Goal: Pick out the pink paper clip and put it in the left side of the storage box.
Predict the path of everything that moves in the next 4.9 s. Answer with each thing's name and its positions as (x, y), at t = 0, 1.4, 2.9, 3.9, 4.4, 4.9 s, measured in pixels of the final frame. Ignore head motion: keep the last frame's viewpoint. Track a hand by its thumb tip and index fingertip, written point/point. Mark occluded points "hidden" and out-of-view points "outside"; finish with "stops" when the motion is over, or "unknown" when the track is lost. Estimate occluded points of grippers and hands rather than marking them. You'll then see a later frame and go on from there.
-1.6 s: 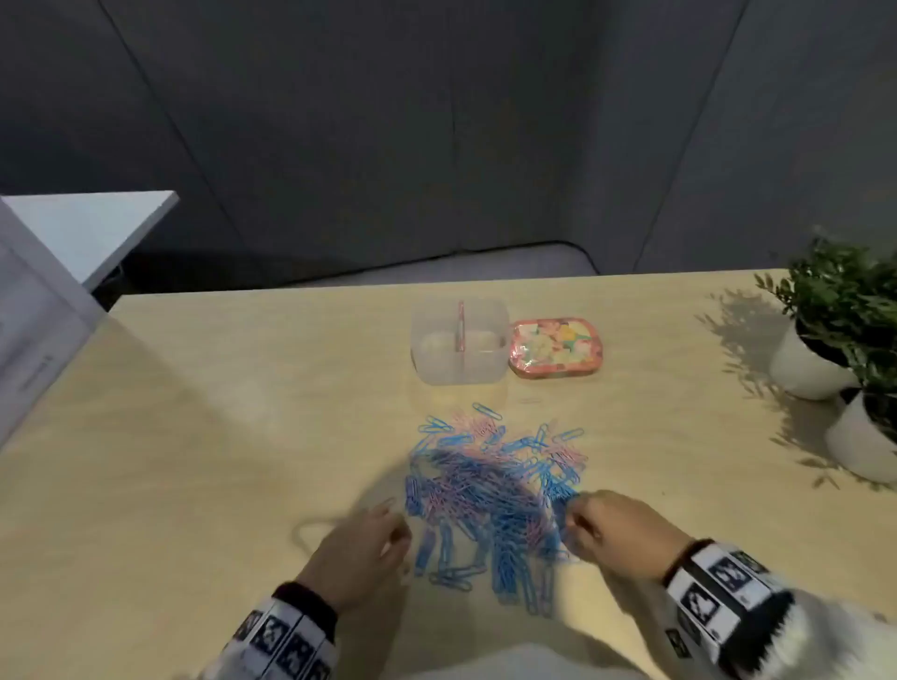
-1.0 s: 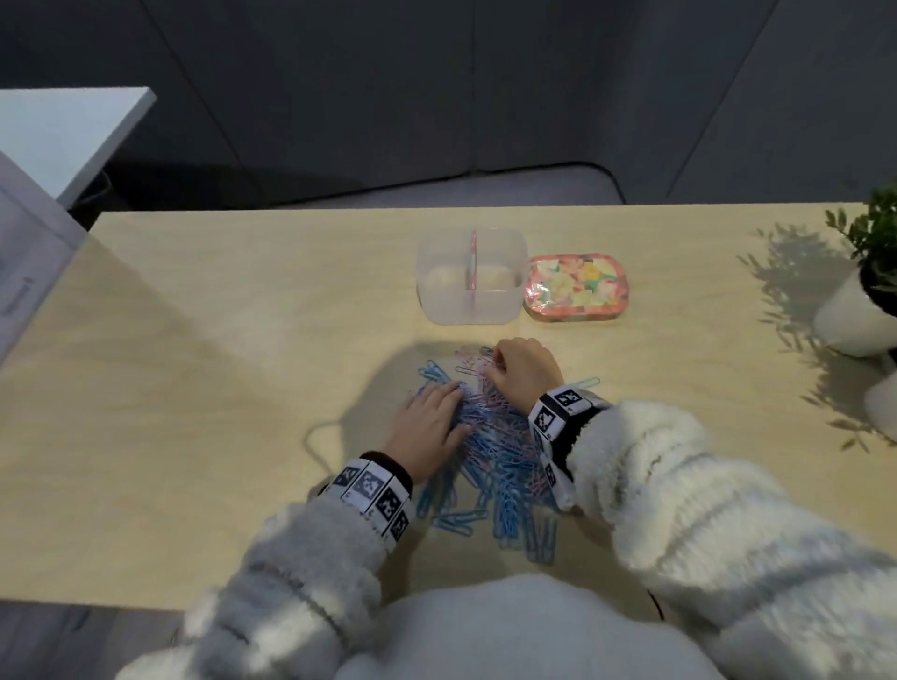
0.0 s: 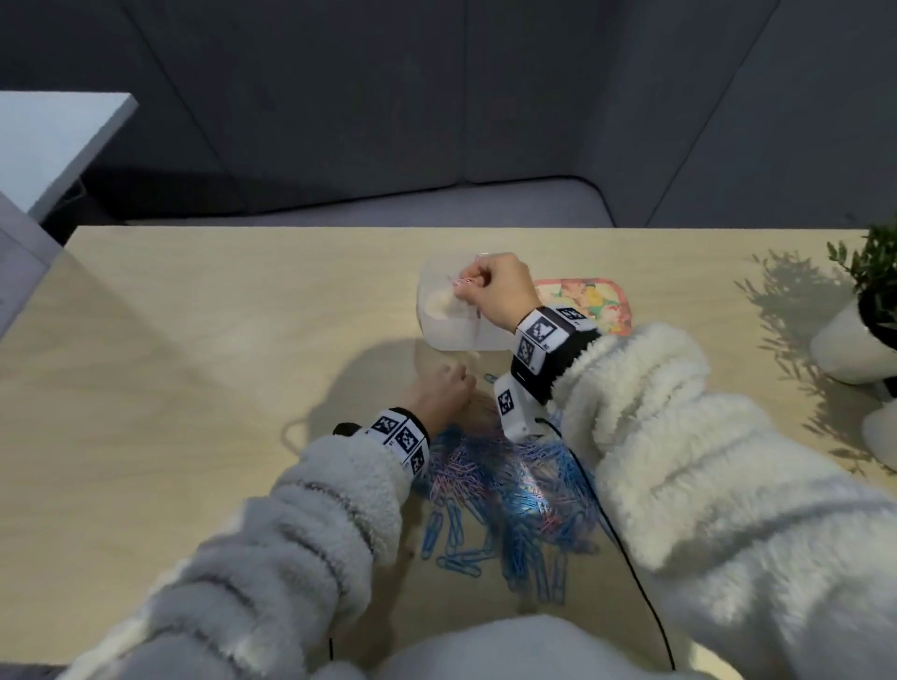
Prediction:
small bunch of pink paper clips: (464, 283) (449, 302) (449, 302) hidden hidden hidden
pink paper clip: hidden hidden (484, 412) (452, 299) hidden hidden
small bunch of pink paper clips: hidden hidden (523, 394) (544, 348) hidden hidden
left hand: (456, 394)/(459, 380) (489, 384)/(487, 383) (475, 410)/(475, 409) (447, 293)/(445, 307) (454, 400)/(451, 392) (458, 395)/(461, 392)
right hand: (457, 290)/(459, 287) (545, 394)/(524, 388) (530, 403)/(533, 406) (551, 356)/(544, 358) (486, 407)/(494, 398) (497, 424)/(500, 410)

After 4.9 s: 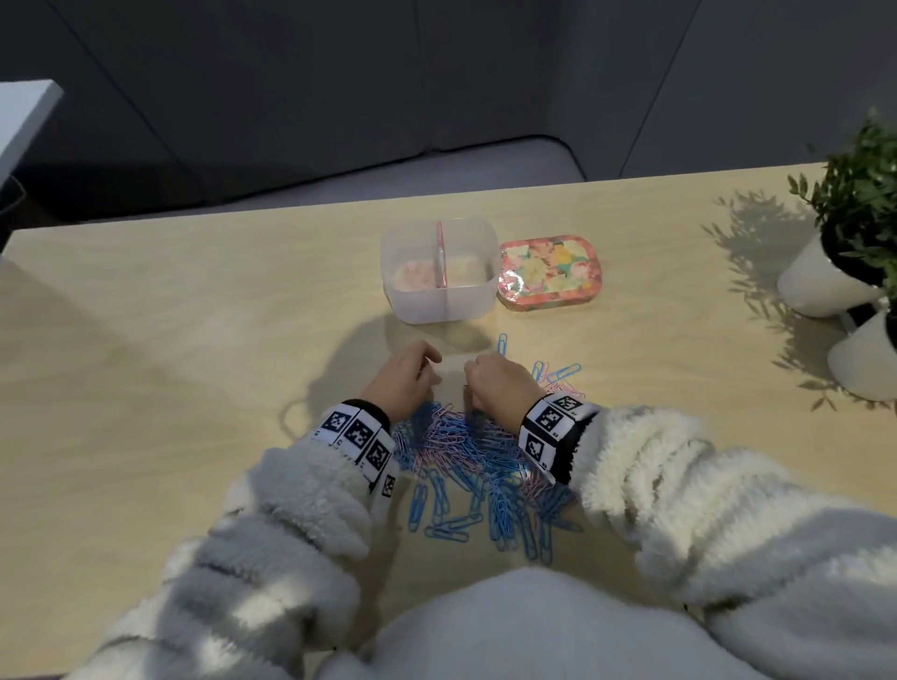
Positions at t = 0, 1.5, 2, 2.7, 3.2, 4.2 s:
small bunch of pink paper clips: hidden (567, 376) (563, 395) (458, 276) hidden hidden
pink paper clip: hidden (511, 388) (487, 369) hidden hidden hidden
left hand: (432, 367)/(436, 364) (513, 393)/(505, 379) (482, 368)/(474, 373) (391, 286)/(411, 267) (372, 411)/(372, 407) (391, 412)/(387, 409)
right hand: (475, 392)/(477, 378) (570, 391)/(571, 386) (569, 401)/(576, 408) (460, 283)/(476, 288) (411, 278)/(399, 276) (409, 405)/(408, 403)

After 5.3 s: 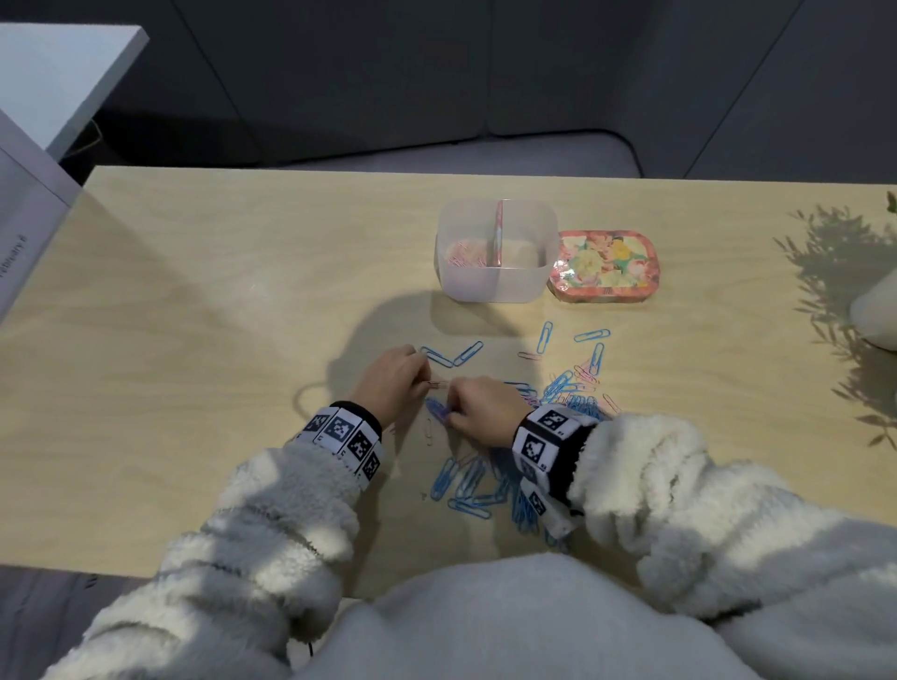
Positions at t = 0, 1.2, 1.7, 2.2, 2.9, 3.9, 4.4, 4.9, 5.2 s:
pile of blue and pink paper clips: (521, 470) (541, 438) stops
pink paper clip: hidden (429, 431) (428, 431) (430, 430) (457, 261) hidden hidden hidden hidden
small bunch of pink paper clips: hidden (495, 355) (497, 356) (507, 354) (522, 396) (570, 359) (517, 383) (471, 242) (463, 254)
left hand: (423, 382)/(421, 380) (408, 429)/(397, 424) (411, 399)/(427, 403) (434, 426)/(428, 419) (459, 258)/(449, 266) (468, 375)/(464, 372) (433, 362)/(438, 374) (489, 398)/(483, 388) (474, 411)/(479, 393)
right hand: (448, 410)/(453, 405) (497, 366)/(490, 355) (501, 362)/(488, 354) (504, 364)/(503, 354) (525, 395)/(521, 393) (566, 354)/(576, 367) (514, 381)/(521, 386) (477, 223)/(480, 228) (482, 237)/(464, 225)

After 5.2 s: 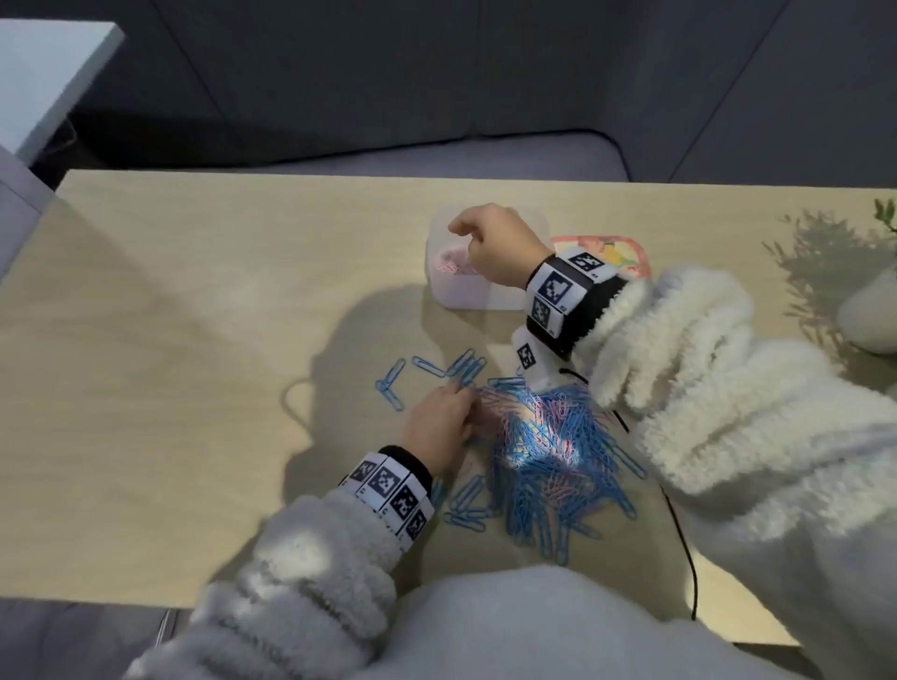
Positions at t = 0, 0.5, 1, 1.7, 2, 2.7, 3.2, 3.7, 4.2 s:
small bunch of pink paper clips: hidden (480, 424) (475, 410) (456, 365) (457, 255) hidden hidden hidden hidden
small bunch of pink paper clips: hidden hidden (485, 406) (494, 409) (501, 404) (470, 247) hidden hidden hidden
left hand: (468, 422)/(472, 403) (460, 407)/(459, 401) (469, 418)/(468, 415) (459, 368)/(463, 366) (459, 244)/(461, 245) (448, 383)/(449, 371) (446, 367)/(441, 367) (442, 416)/(436, 414) (466, 422)/(451, 422)
right hand: (474, 245)/(455, 233) (497, 401)/(503, 399) (491, 430)/(495, 415) (515, 406)/(503, 405) (516, 399)/(504, 396) (481, 246)/(471, 237) (508, 355)/(488, 359) (486, 397)/(478, 397) (501, 402)/(501, 397)

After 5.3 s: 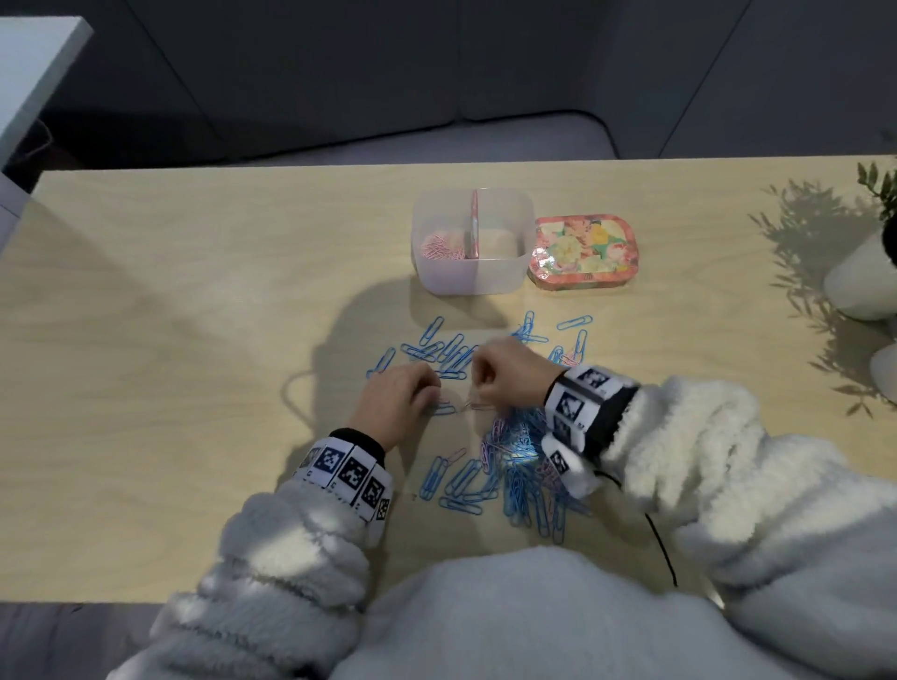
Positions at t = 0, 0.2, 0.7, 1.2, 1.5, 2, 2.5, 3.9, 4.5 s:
small bunch of pink paper clips: (475, 393) (463, 263) hidden hidden hidden hidden hidden hidden hidden
pink paper clip: (482, 408) (482, 408) (482, 408) (482, 410) (481, 403) (460, 237) hidden hidden hidden
pink paper clip: hidden (461, 399) (461, 399) (447, 403) (453, 404) (447, 307) hidden hidden hidden
small bunch of pink paper clips: hidden hidden hidden hidden hidden hidden hidden (540, 343) (564, 329)
left hand: (437, 387)/(435, 389) (419, 384)/(420, 379) (431, 393)/(412, 397) (444, 397)/(439, 392) (445, 401)/(442, 398) (456, 313)/(453, 315) (500, 288)/(495, 292) (472, 324)/(464, 320) (502, 336)/(492, 331)
right hand: (481, 387)/(478, 385) (465, 276)/(458, 275) (461, 368)/(452, 368) (513, 438)/(507, 427) (491, 391)/(492, 392) (472, 229)/(463, 238) (570, 341)/(561, 348) (541, 343)/(535, 349) (566, 323)/(565, 337)

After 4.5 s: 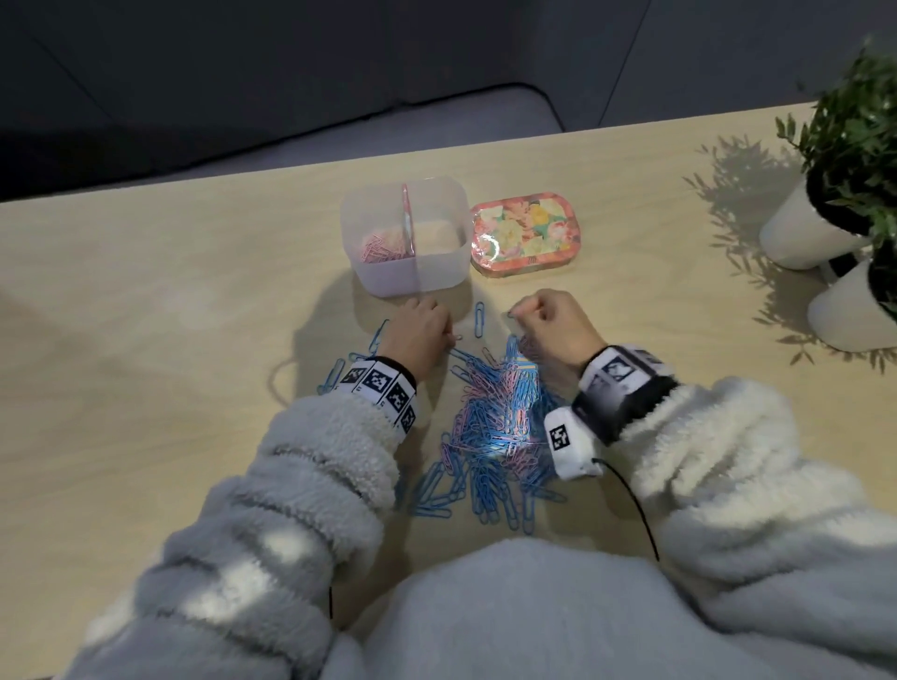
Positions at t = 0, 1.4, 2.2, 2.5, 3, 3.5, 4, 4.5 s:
small bunch of pink paper clips: (513, 317) (582, 348) (555, 366) (583, 356) (556, 374) (523, 309) (378, 235) hidden
pink paper clip: hidden hidden (527, 365) (518, 364) (481, 302) (393, 213) hidden hidden
left hand: (453, 332)/(443, 327) (518, 331)/(518, 343) (530, 358)/(526, 352) (522, 357)/(514, 355) (477, 294)/(489, 299) (388, 202)/(388, 212) (390, 343)/(395, 330) (455, 379)/(457, 373)
right hand: (514, 311)/(514, 325) (598, 345)/(583, 340) (560, 371)/(564, 376) (592, 355)/(587, 352) (548, 375)/(562, 378) (534, 308)/(531, 314) (384, 208)/(379, 203) (500, 348)/(490, 350)

